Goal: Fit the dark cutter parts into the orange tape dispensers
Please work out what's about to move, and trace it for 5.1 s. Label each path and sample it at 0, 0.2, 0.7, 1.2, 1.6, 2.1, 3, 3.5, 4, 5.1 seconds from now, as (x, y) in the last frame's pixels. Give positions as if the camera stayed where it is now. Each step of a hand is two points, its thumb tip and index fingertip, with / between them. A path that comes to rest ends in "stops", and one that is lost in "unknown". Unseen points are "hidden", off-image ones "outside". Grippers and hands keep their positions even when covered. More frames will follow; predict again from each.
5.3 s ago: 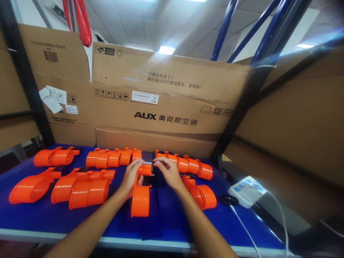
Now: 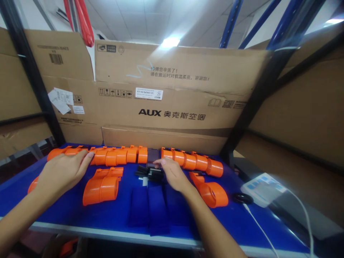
orange tape dispenser: hidden (85, 142) (156, 153) (163, 177) (158, 181) (157, 181) (151, 174) (146, 175) (151, 180) (157, 190)
dark blue strip: hidden (97, 140) (164, 151) (167, 151) (163, 153) (156, 154) (153, 156) (152, 152) (154, 155) (159, 162)
right hand: (162, 160)/(153, 164) (158, 162)/(153, 165) (167, 153)/(160, 147) (166, 154)/(163, 148) (160, 158)/(160, 151) (159, 164)/(161, 167) (159, 167)/(157, 164) (170, 174)/(168, 175) (171, 173)/(171, 176) (161, 166)/(158, 160)

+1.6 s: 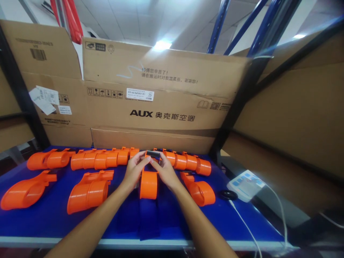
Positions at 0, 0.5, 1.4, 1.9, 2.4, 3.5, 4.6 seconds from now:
orange tape dispenser: (149, 182) (148, 182) (141, 176) (137, 177) (141, 182) (147, 191) (145, 189)
dark blue strip: (154, 154) (147, 155) (144, 157) (143, 153) (145, 156) (150, 163) (152, 164)
left hand: (150, 157)/(149, 151) (146, 159)/(143, 153) (139, 154)/(143, 157) (138, 155)/(141, 159) (143, 158)/(141, 157) (149, 163)/(147, 158) (147, 161)/(146, 159)
right hand: (150, 159)/(150, 151) (150, 165)/(152, 168) (150, 168)/(148, 165) (161, 174)/(159, 176) (162, 174)/(162, 177) (152, 167)/(149, 161) (151, 170)/(148, 160)

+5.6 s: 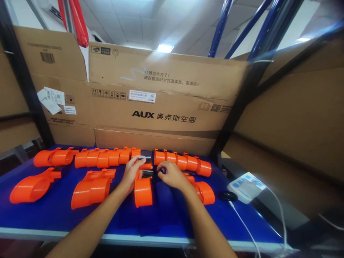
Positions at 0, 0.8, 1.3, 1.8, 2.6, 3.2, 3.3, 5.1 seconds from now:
orange tape dispenser: (143, 190) (145, 191) (145, 191) (133, 182) (138, 187) (141, 193) (142, 193) (137, 182)
thin metal cutter blade: (144, 158) (148, 161) (147, 161) (135, 152) (142, 155) (148, 161) (149, 161) hidden
left hand: (146, 158)/(145, 159) (149, 160)/(148, 160) (148, 160)/(148, 160) (126, 147)/(131, 160) (136, 152)/(139, 162) (145, 157)/(146, 162) (145, 158)/(146, 162) (133, 153)/(135, 156)
right hand: (161, 172)/(157, 171) (158, 162)/(155, 160) (152, 165)/(150, 160) (153, 167)/(154, 165) (151, 167)/(150, 166) (151, 161)/(150, 162) (152, 161)/(150, 162) (145, 187)/(141, 167)

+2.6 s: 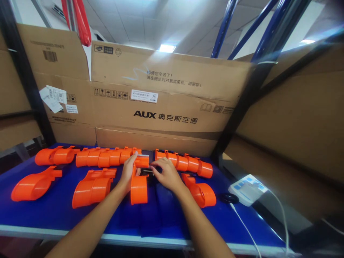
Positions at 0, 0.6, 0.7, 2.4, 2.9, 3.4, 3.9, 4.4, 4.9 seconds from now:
orange tape dispenser: (139, 187) (142, 194) (143, 194) (138, 182) (151, 178) (116, 184) (114, 186) (102, 186) (101, 186)
orange tape dispenser: (33, 186) (33, 186) (33, 186) (33, 186) (33, 186) (33, 186) (33, 186) (33, 186) (54, 168)
thin metal cutter blade: (143, 156) (149, 161) (150, 162) hidden hidden hidden hidden hidden hidden
dark blue strip: (59, 168) (59, 168) (59, 168) (59, 168) (59, 168) (59, 168) (59, 168) (59, 168) (78, 154)
left hand: (137, 152)/(140, 163) (146, 157)/(147, 162) (146, 158)/(147, 162) (134, 153)/(136, 156) (155, 186)/(156, 162) (113, 194)/(127, 178) (114, 200)/(126, 182) (100, 198)/(115, 179) unknown
right hand: (151, 167)/(151, 167) (153, 162)/(151, 162) (153, 162)/(152, 162) (146, 187)/(142, 168) (153, 175)/(150, 165) (166, 157)/(154, 153) (164, 157)/(150, 163) stops

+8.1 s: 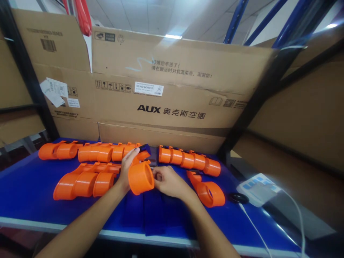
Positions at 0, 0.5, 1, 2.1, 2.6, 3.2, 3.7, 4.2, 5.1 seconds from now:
orange tape dispenser: hidden (146, 187) (153, 193) (150, 191) (151, 195) (151, 198) (145, 194) (145, 195) (141, 188)
thin metal cutter blade: hidden hidden hidden hidden (148, 160) (149, 162) (147, 157) (150, 160) (143, 154)
dark blue strip: hidden (151, 155) (153, 159) (154, 161) (157, 164) (159, 165) (166, 168) hidden hidden
right hand: (154, 178)/(154, 181) (155, 163)/(156, 152) (157, 165)/(155, 157) (158, 170)/(153, 158) (157, 168)/(155, 162) (160, 167)/(157, 167) (166, 167)/(163, 167) (167, 164)/(162, 162) (161, 163)/(160, 158)

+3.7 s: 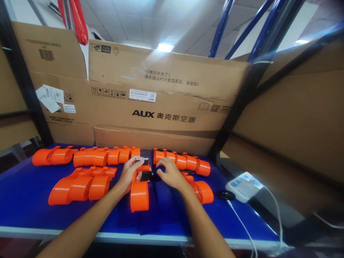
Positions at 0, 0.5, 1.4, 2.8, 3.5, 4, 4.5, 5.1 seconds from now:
orange tape dispenser: (140, 193) (140, 195) (136, 188) (140, 198) (134, 188) (133, 182) (138, 181) (142, 175)
thin metal cutter blade: (142, 159) (144, 162) (138, 156) (145, 162) (155, 155) hidden hidden hidden
left hand: (144, 160)/(144, 161) (145, 160)/(144, 164) (136, 154)/(141, 157) (147, 165)/(146, 163) (139, 155)/(138, 159) (132, 152)/(133, 159) (134, 152)/(136, 156) (145, 189)/(149, 162)
right hand: (160, 169)/(158, 168) (161, 165)/(156, 164) (155, 165)/(154, 160) (150, 164)/(150, 164) (161, 155)/(160, 155) (149, 173)/(148, 174) (147, 182)/(143, 165) (147, 179)/(147, 160)

